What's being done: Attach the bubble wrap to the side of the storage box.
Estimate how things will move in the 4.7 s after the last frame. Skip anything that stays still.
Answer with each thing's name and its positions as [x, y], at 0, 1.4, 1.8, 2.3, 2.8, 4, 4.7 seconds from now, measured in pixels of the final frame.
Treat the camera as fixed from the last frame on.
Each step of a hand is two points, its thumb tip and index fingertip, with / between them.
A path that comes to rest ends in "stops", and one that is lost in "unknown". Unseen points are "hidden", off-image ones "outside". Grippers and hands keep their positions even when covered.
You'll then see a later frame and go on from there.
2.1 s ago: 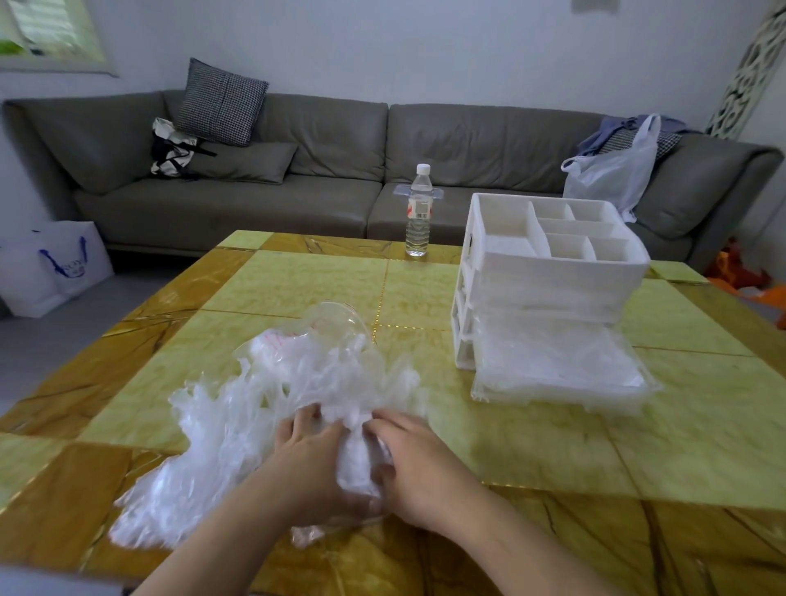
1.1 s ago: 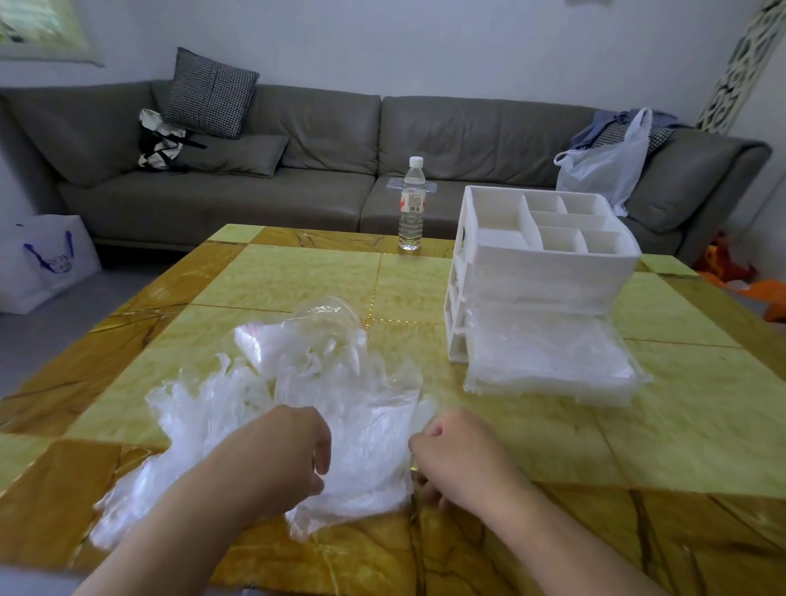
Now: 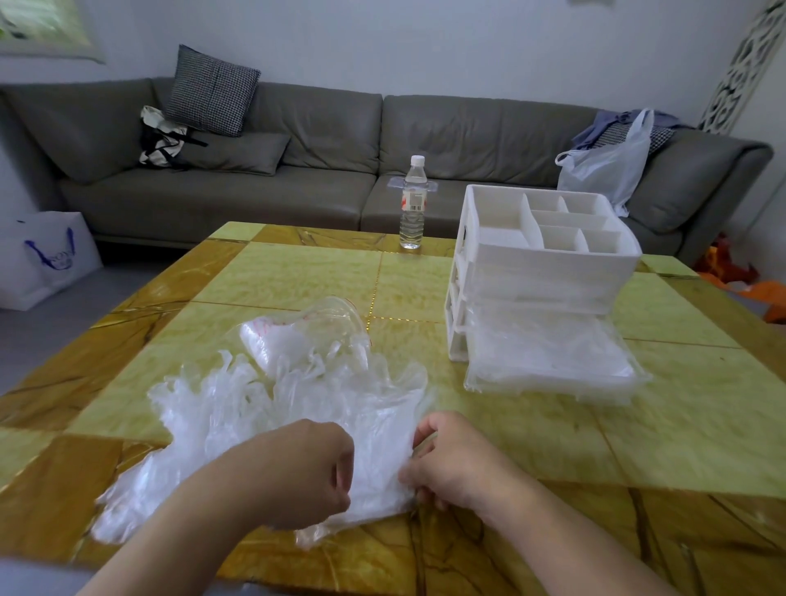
stack of clear plastic gloves: [362, 436] [350, 409] [363, 377] [372, 389] [426, 396] [432, 413] [388, 356]
left hand: [346, 496]/[343, 493] [353, 470]/[351, 473] [397, 433]/[387, 433] [459, 449]/[454, 383] [390, 407]/[389, 452] [370, 411]/[381, 448] [399, 342]/[427, 402]
right hand: [411, 478]/[409, 456] [450, 423]/[437, 425] [368, 430]/[376, 425] [433, 398]/[423, 409] [466, 365]/[465, 392] [472, 346]/[509, 373] [427, 420]/[398, 402]

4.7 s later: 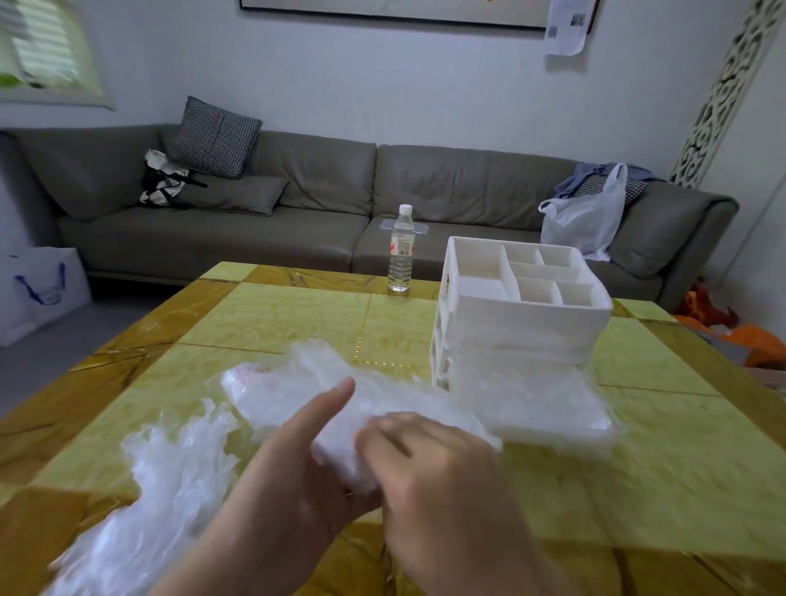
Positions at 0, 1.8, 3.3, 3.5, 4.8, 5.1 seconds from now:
stack of clear plastic gloves: [362, 412] [408, 473] [472, 402] [493, 296] [542, 407] [541, 412]
left hand: [370, 401]/[397, 463] [381, 473]/[368, 431] [424, 324]/[428, 291] [585, 335]/[597, 321] [526, 402]/[523, 389] [527, 408]/[520, 378]
right hand: [400, 479]/[371, 460] [468, 462]/[437, 426] [513, 352]/[515, 358] [559, 354]/[556, 350] [571, 364]/[594, 366] [560, 381]/[573, 389]

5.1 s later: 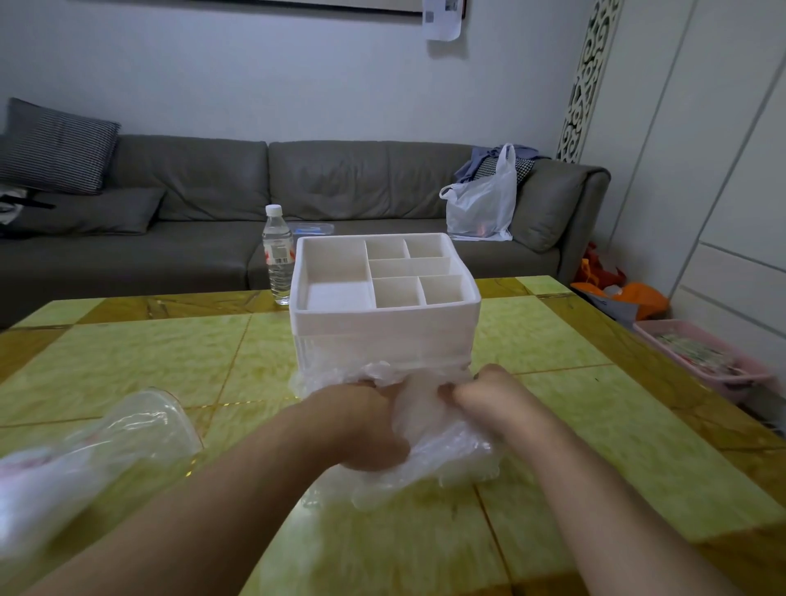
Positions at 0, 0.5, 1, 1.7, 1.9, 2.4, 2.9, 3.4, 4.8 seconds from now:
stack of clear plastic gloves: [424, 433] [412, 479] [417, 478] [417, 481] [408, 482] [373, 483] [364, 468] [376, 462] [366, 444]
left hand: [401, 436]/[400, 395] [385, 494]/[400, 423] [419, 475]/[401, 454] [403, 481]/[400, 429] [385, 494]/[373, 417] [394, 531]/[387, 437] [360, 501]/[379, 425] [370, 500]/[340, 436] [378, 585]/[372, 542]
right hand: [444, 390]/[459, 396] [447, 438]/[449, 445] [432, 436]/[440, 447] [459, 514]/[446, 514] [458, 511]/[464, 498] [386, 498]/[367, 456] [351, 508]/[347, 432] [374, 509]/[411, 427] [383, 483]/[429, 427]

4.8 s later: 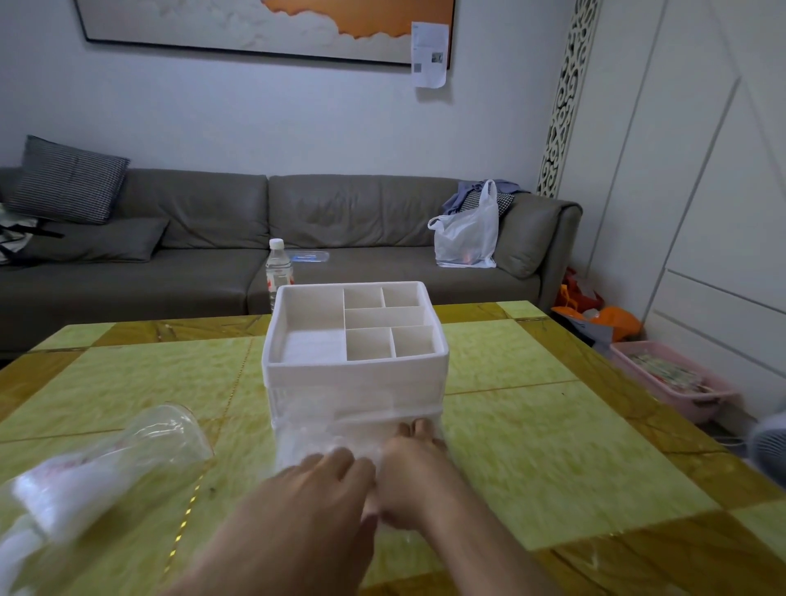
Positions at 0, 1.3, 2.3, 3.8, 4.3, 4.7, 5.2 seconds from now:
stack of clear plastic gloves: [356, 442] [312, 449] [305, 480] [336, 488] [315, 485] [322, 470] [340, 471]
left hand: [365, 546]/[360, 514] [309, 509]/[336, 515] [319, 511]/[310, 534] [296, 489]/[338, 486] [299, 485]/[337, 463] outside/[316, 562] outside/[330, 546]
right hand: [371, 476]/[411, 432] [324, 472]/[314, 500] [354, 458]/[323, 444] [390, 466]/[383, 451] [356, 492]/[352, 503] [367, 484]/[352, 495] [377, 487]/[393, 440]

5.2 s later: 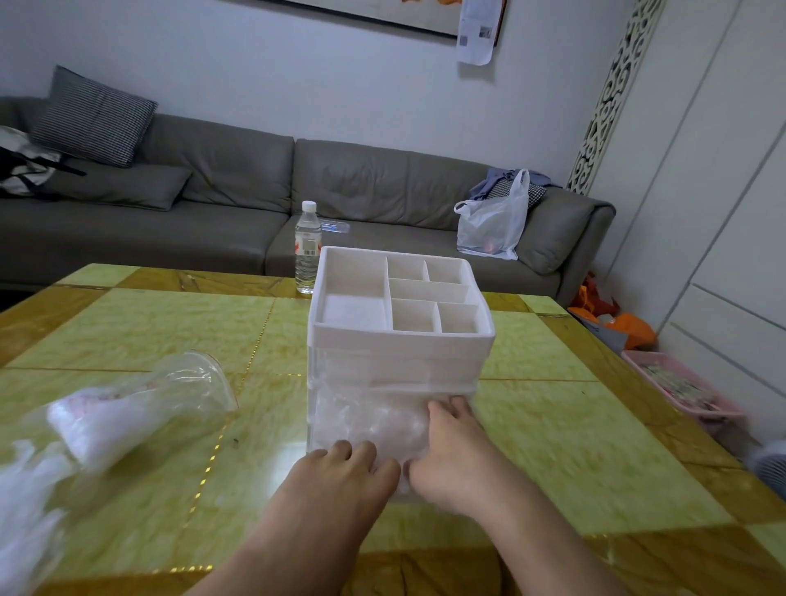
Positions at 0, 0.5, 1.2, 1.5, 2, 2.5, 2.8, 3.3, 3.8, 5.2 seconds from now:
stack of clear plastic gloves: [387, 436] [385, 432] [346, 465] stops
crumpled bunch of clear plastic gloves: [27, 516] [27, 516] outside outside [87, 490] [156, 466] [116, 447] [207, 419] [215, 393] [165, 422]
left hand: [315, 550]/[358, 508] [339, 551]/[367, 503] outside outside [186, 477]/[197, 467] [190, 434]/[199, 431] [170, 424]/[185, 422] [88, 389]/[83, 395] [181, 415]/[266, 416] [191, 450]/[188, 469]
right hand: [406, 458]/[422, 415] [415, 430]/[420, 408] [371, 440]/[348, 464] [316, 476]/[303, 507] [151, 499]/[193, 472] [288, 430]/[308, 448] [223, 420]/[248, 448] [287, 431]/[283, 427] [296, 407]/[300, 393] [356, 383]/[355, 369]

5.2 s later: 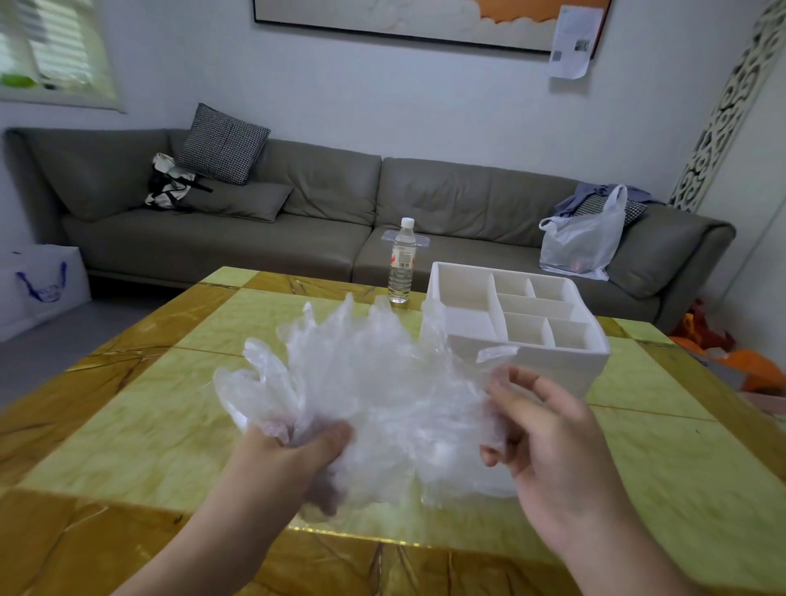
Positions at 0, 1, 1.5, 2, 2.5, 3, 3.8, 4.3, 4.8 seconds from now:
crumpled bunch of clear plastic gloves: [375, 399] [375, 426] [362, 404] [349, 413] [377, 389] [407, 381] [474, 352] [456, 363] [390, 397]
left hand: [352, 428]/[347, 444] [379, 491]/[390, 465] [408, 466]/[403, 468] [374, 468]/[370, 430] [368, 451]/[371, 406] [316, 383]/[346, 400] [238, 378]/[246, 302] [203, 353]/[208, 280] [323, 413]/[328, 334]
right hand: [489, 389]/[487, 377] [441, 405]/[437, 427] [393, 438]/[368, 421] [365, 470]/[332, 355] [383, 409]/[390, 408] [419, 414]/[420, 414] [476, 381]/[477, 376] [455, 392]/[454, 393] [363, 453]/[384, 439]

